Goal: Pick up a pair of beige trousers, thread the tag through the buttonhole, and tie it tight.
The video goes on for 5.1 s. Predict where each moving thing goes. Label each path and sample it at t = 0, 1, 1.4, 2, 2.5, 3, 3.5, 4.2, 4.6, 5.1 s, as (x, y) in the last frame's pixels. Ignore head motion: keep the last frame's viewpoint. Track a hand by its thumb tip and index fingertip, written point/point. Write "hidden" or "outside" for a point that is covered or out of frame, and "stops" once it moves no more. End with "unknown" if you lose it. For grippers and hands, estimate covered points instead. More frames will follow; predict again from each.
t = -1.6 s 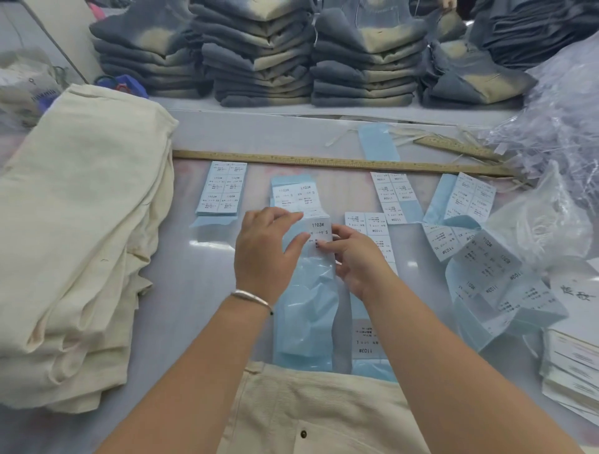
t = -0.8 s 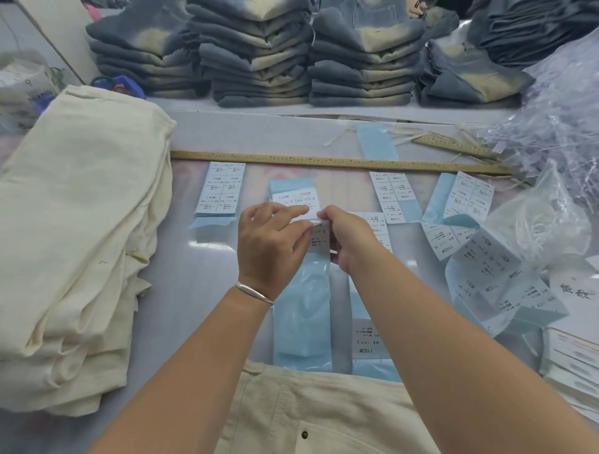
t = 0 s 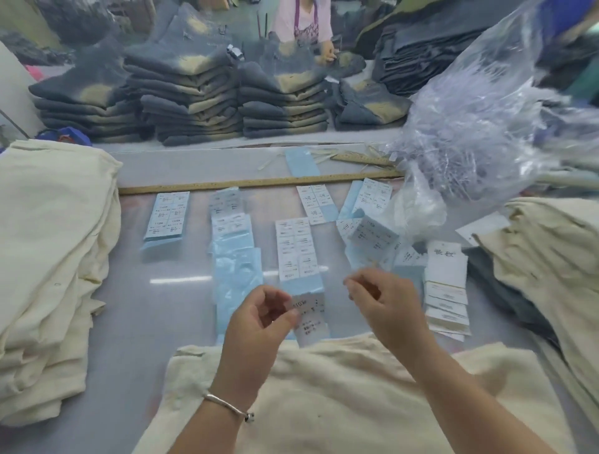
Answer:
white hang tag: (446, 264) (448, 263) (448, 265) (568, 233) (411, 355) (364, 428) outside (349, 431) (343, 362) (354, 352)
small white size sticker: (307, 312) (478, 331) (475, 333) (447, 317) (433, 404) (355, 419) (360, 448) (344, 423) (341, 362) (350, 353)
left hand: (295, 313)/(292, 304) (462, 314)/(466, 313) (457, 314)/(461, 314) (426, 306)/(436, 301) (432, 389)/(412, 371) (352, 402)/(353, 405) (380, 441)/(320, 345) (331, 379)/(350, 383) (336, 347)/(344, 339) (344, 337)/(352, 329)
right hand: (349, 285)/(347, 295) (435, 273)/(446, 244) (444, 261)/(447, 243) (578, 213)/(594, 198) (421, 332)/(407, 323) (380, 375)/(364, 353) (374, 418)/(367, 383) outside/(343, 453) (433, 260)/(436, 273) (403, 220)/(403, 226)

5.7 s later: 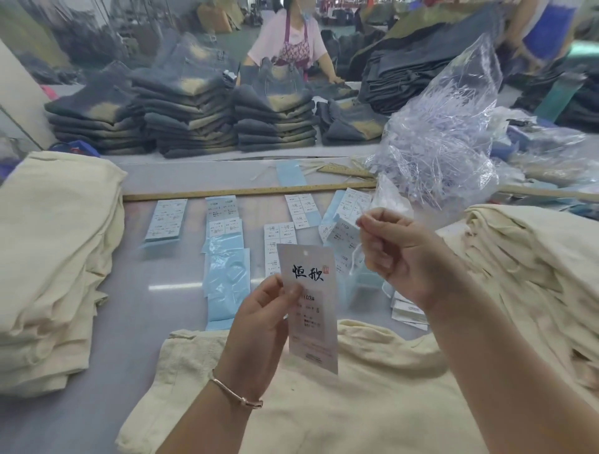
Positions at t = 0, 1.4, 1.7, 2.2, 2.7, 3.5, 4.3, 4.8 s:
beige trousers: (342, 398) (342, 398) (342, 398) (342, 398) (342, 398) (342, 398) (348, 422) (356, 421)
white hang tag: (311, 307) outside (296, 447) (298, 426) (299, 396) hidden hidden (244, 352)
thin white tag string: (358, 234) (299, 365) (296, 362) (292, 363) (277, 360) (223, 398) (186, 405) (205, 366)
left hand: (301, 288)/(312, 277) (285, 376)/(293, 363) (291, 360)/(289, 373) (236, 331)/(241, 342) (236, 327)/(241, 338) (219, 398)/(214, 410) (145, 416)/(149, 392) (170, 342)/(185, 318)
right hand: (361, 224)/(364, 227) (294, 362)/(292, 382) (308, 372)/(296, 394) (355, 384)/(350, 390) (334, 412)/(318, 373) (227, 398)/(220, 414) (192, 399)/(185, 416) (211, 363)/(212, 372)

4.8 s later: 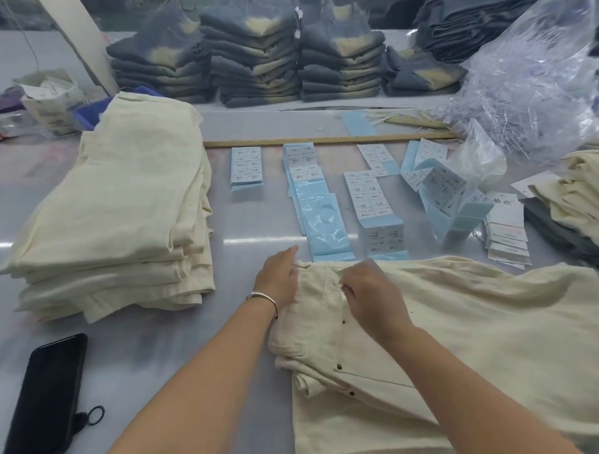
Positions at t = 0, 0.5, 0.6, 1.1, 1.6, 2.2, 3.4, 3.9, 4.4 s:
beige trousers: (449, 346) (420, 335) (418, 332) (414, 321) (411, 316) (420, 313) stops
white hang tag: (379, 273) (380, 295) (384, 294) (378, 281) (380, 280) hidden (375, 268) (333, 275) (338, 281)
thin white tag string: (341, 285) (309, 266) (309, 266) (308, 274) (308, 269) (322, 256) (321, 248) (323, 253) (323, 253)
left hand: (290, 269)/(295, 251) (301, 257)/(301, 262) (301, 258)/(303, 262) (304, 270)/(305, 264) (300, 254)/(305, 257) (317, 250)/(319, 253) (318, 251)/(312, 246) stops
right hand: (348, 282)/(347, 291) (311, 267)/(306, 270) (309, 264)/(305, 270) (308, 267)/(304, 268) (313, 260)/(310, 265) (327, 248)/(322, 255) (320, 248)/(319, 248) (331, 251)/(330, 246) (327, 257)/(321, 247)

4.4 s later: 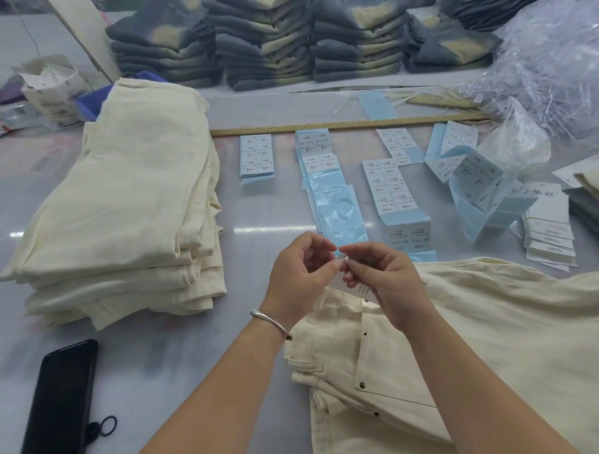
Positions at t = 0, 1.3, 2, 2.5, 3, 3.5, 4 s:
beige trousers: (473, 351) (473, 351) (473, 351) (473, 351) (473, 351) (473, 351) (517, 397)
white hang tag: (360, 290) hidden hidden hidden (407, 270) (352, 265) (352, 265)
thin white tag string: (343, 259) (346, 264) (347, 270) (348, 273) (341, 277) (308, 265) hidden
left hand: (340, 261)/(334, 251) (347, 267)/(343, 259) (344, 268)/(341, 251) (343, 271)/(338, 256) (339, 271)/(329, 264) (313, 262)/(297, 249) (386, 339)/(349, 331)
right hand: (348, 263)/(341, 252) (350, 266)/(350, 261) (350, 272)/(343, 266) (350, 274)/(345, 271) (343, 271)/(339, 270) (429, 284)/(419, 274) (598, 369)/outside

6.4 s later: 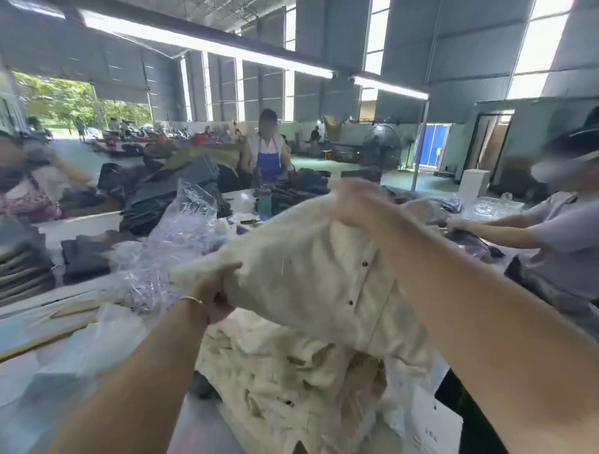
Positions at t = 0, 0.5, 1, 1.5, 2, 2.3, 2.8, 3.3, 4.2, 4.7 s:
beige trousers: (309, 276) (272, 283) (299, 310) (254, 313) stops
left hand: (240, 264)/(243, 272) (229, 245)/(227, 223) (231, 321)/(204, 321) outside unknown
right hand: (335, 205)/(334, 192) (290, 312)/(294, 288) (266, 344)/(279, 337) outside unknown

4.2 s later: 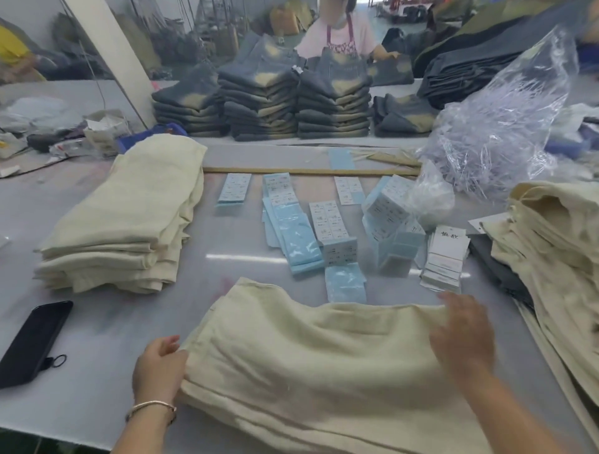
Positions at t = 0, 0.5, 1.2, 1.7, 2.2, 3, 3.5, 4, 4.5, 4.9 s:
beige trousers: (332, 370) (318, 322) (305, 277) (325, 332) (350, 343) (336, 347) (336, 352) (322, 345) (345, 353) (337, 348)
blue strip of white stickers: (337, 248) (331, 228) (319, 203) stops
left hand: (182, 355)/(179, 341) (309, 341)/(290, 306) (292, 301)/(280, 258) (217, 331)/(184, 325) (291, 333)/(296, 332) (217, 327)/(218, 280) (200, 333)/(221, 289) (222, 348)/(229, 278) (238, 310)/(250, 292) (277, 313)/(268, 292)
right hand: (450, 338)/(446, 306) (320, 269)/(324, 249) (320, 234)/(324, 217) (364, 295)/(359, 288) (272, 309)/(269, 319) (298, 331)/(282, 299) (323, 287)/(321, 302) (260, 298)/(267, 277) (287, 304)/(272, 297) (278, 312)/(295, 294)

